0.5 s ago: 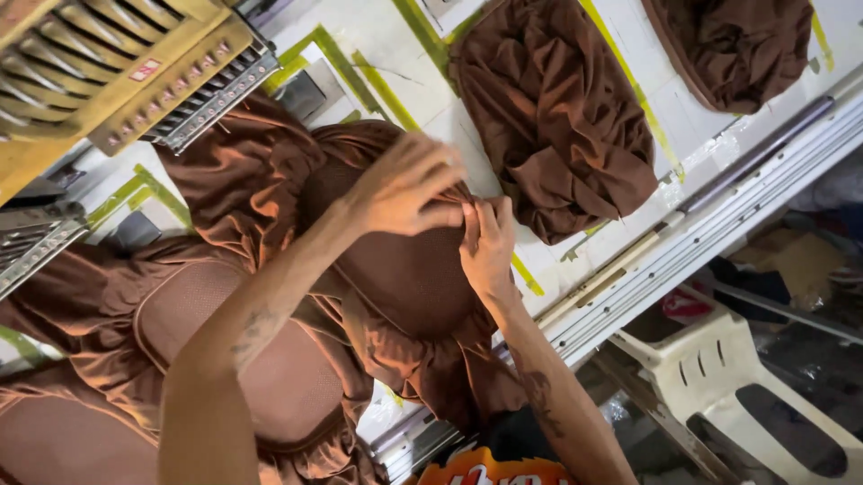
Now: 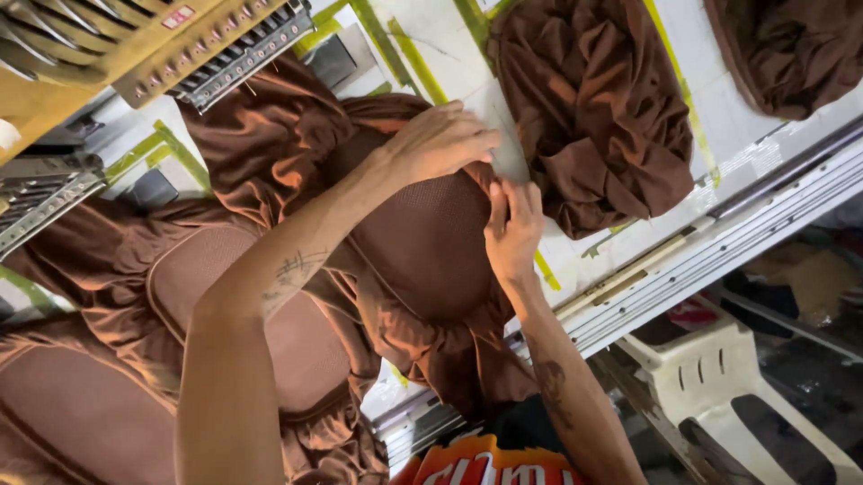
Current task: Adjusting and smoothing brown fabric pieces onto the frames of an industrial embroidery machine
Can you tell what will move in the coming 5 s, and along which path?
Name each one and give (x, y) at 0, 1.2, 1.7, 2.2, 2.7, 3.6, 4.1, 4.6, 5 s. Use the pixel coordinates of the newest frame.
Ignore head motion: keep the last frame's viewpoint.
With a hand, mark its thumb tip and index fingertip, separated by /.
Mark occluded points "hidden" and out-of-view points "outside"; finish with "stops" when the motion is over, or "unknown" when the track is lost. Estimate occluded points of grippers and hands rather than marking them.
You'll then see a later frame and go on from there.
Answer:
brown fabric garment: (418, 242) (398, 221) (416, 229) (411, 235) (403, 204) (416, 207) (405, 221) (402, 218) (394, 233)
left hand: (485, 157)/(493, 149) (486, 244)/(470, 225) (527, 310)/(526, 290) (414, 205)/(405, 171) (353, 69)/(348, 81) (344, 69)/(324, 78) (288, 102)/(255, 73) (323, 238)/(304, 207) (345, 310)/(311, 303)
right hand: (494, 191)/(497, 185) (508, 239)/(489, 217) (540, 264)/(538, 262) (430, 183)/(421, 159) (413, 81)/(411, 78) (408, 85)/(431, 86) (333, 148)/(322, 88) (421, 391)/(393, 372) (414, 357)/(389, 358)

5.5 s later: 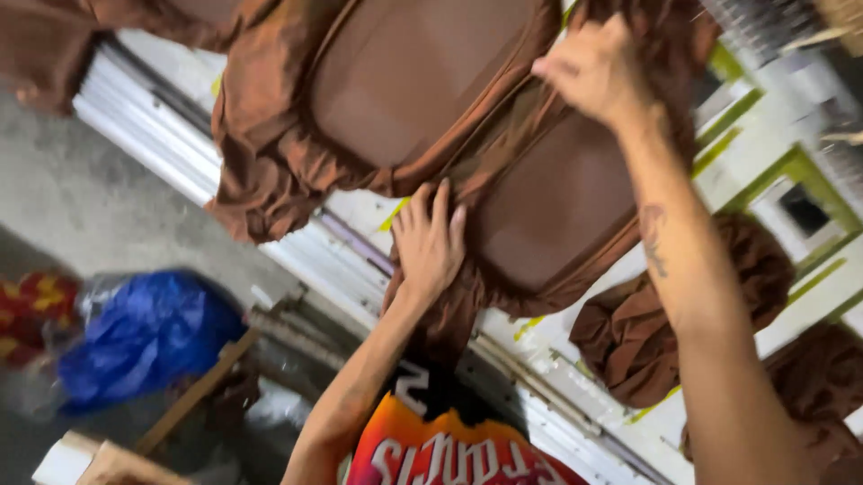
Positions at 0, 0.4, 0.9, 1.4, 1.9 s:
left hand: (462, 210)/(444, 184) (467, 221)/(467, 183) (488, 259)/(463, 198) (504, 331)/(517, 258) (624, 375)/(615, 347)
right hand: (530, 67)/(548, 71) (566, 112)/(578, 63) (488, 291)/(530, 260) (643, 325)/(700, 334) (584, 445)/(576, 425)

